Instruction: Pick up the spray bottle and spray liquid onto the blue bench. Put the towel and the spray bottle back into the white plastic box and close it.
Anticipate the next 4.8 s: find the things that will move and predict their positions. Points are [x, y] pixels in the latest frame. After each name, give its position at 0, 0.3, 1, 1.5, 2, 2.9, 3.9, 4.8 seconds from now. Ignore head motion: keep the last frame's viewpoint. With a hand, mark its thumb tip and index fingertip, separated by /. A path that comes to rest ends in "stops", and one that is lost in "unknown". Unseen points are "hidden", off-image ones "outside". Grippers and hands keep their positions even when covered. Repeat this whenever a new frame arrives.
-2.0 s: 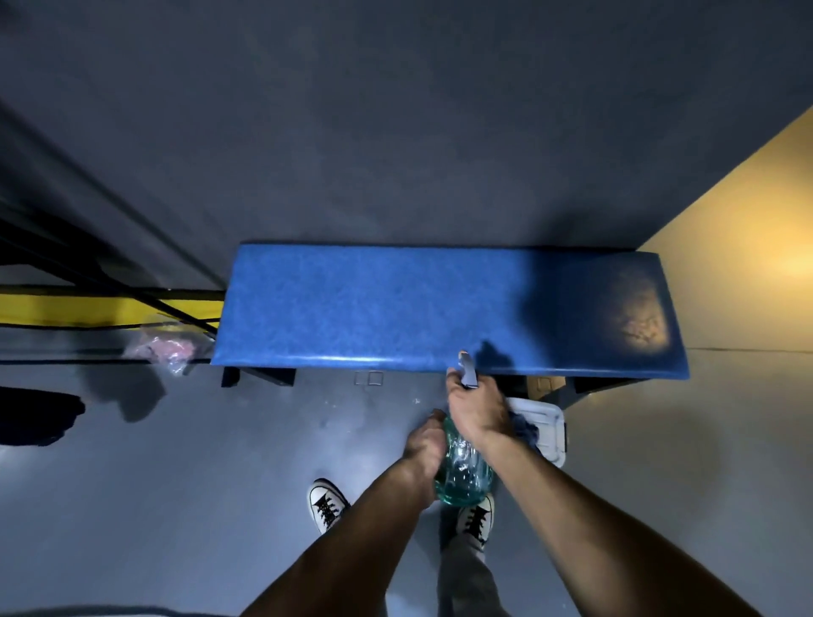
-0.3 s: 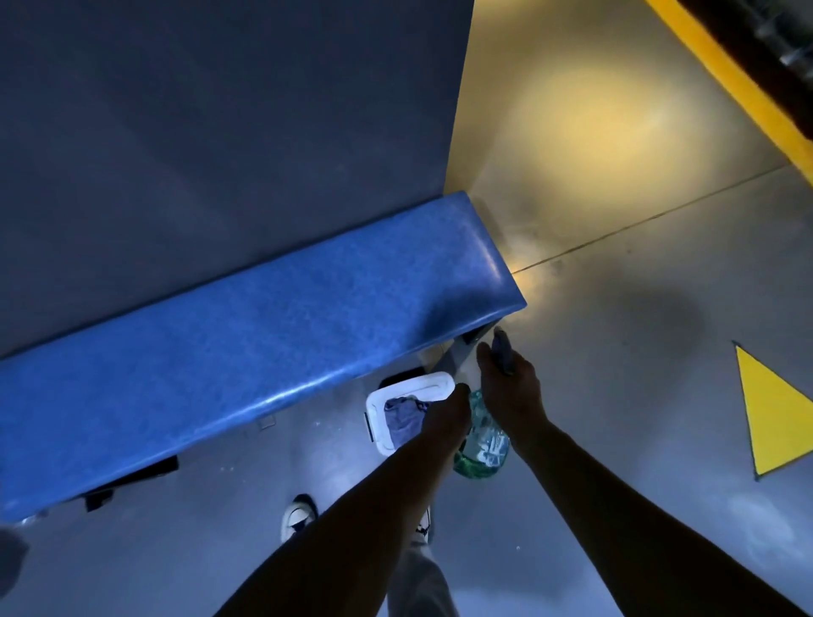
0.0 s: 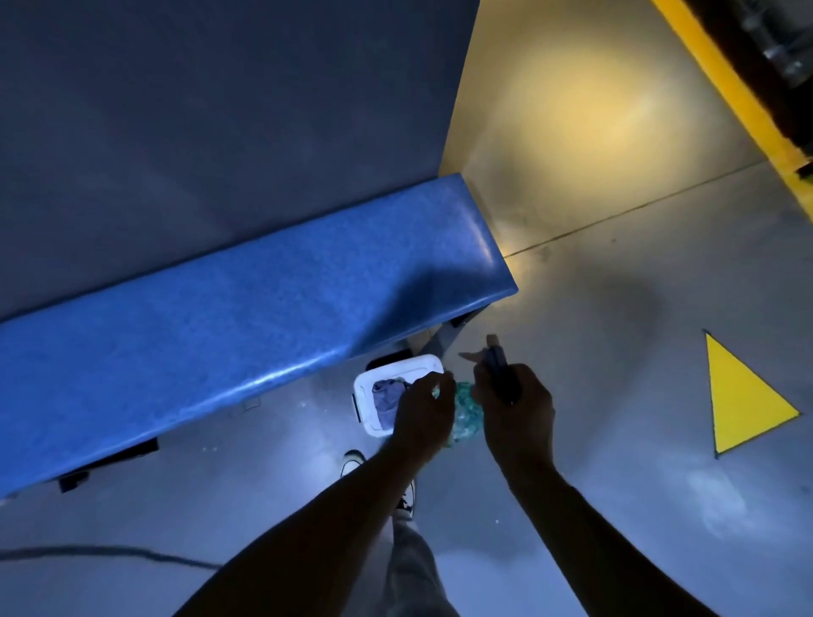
green spray bottle: [469, 405] [459, 434] [489, 385] [469, 388] [466, 385] [473, 391] stops
blue towel: [387, 399] [387, 399] [387, 399] [401, 397] [418, 432] [411, 461] stops
white plastic box lid: [399, 392] [399, 392] [399, 392] [399, 392] [399, 392] [404, 395] [448, 462] [477, 434]
left hand: [445, 374]/[448, 384] [422, 424]/[426, 433] [421, 412]/[420, 411] [414, 403]/[396, 392] [417, 439]/[414, 427] [374, 406]/[363, 398] [417, 480]/[408, 476] [447, 451]/[440, 441]
right hand: [479, 370]/[484, 385] [471, 428]/[475, 421] [497, 388]/[501, 391] [478, 389]/[481, 393] [473, 392]/[472, 393] [441, 386]/[443, 383] [488, 448]/[487, 443] [500, 429]/[502, 415]

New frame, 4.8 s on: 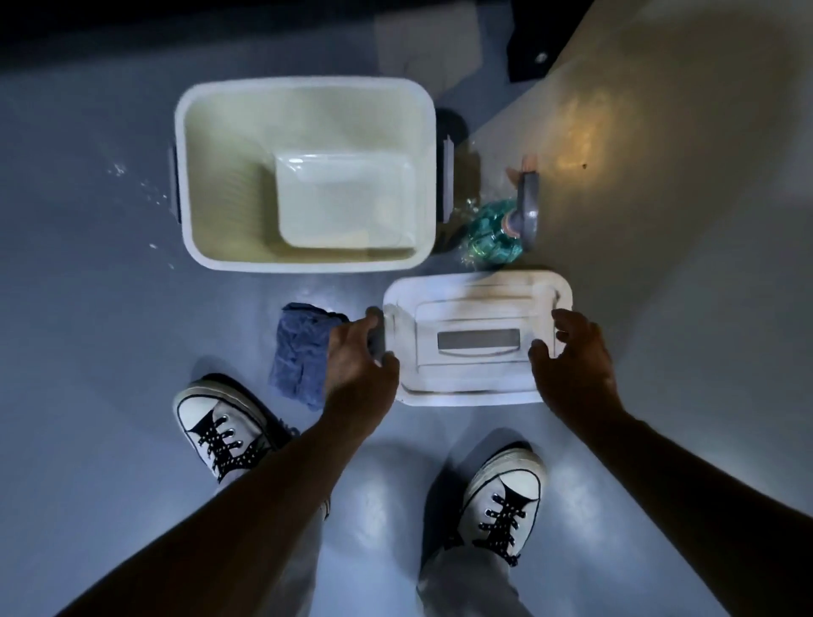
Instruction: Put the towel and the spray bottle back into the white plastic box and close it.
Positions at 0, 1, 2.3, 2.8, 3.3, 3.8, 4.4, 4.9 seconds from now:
green spray bottle: [498, 229] [529, 217] [314, 185] [332, 194] [332, 194] [332, 194] hidden hidden
blue towel: [306, 352] [317, 354] [307, 217] [300, 214] [300, 214] [300, 214] hidden hidden
white plastic box lid: [478, 338] [475, 344] [475, 344] [475, 344] [478, 339] [485, 347] [365, 233] [316, 187]
left hand: [389, 355]/[385, 329] [298, 339]/[289, 326] [261, 221]/[273, 228] [284, 225]/[289, 237] [371, 320]/[377, 331] [396, 338]/[381, 336] [217, 221]/[185, 217] [190, 174]/[182, 164]
right hand: [536, 345]/[555, 314] [475, 255]/[537, 200] [348, 223]/[343, 153] [407, 204]/[413, 185] [542, 334]/[563, 352] [552, 340]/[589, 345] [458, 226]/[523, 216] [381, 177]/[444, 167]

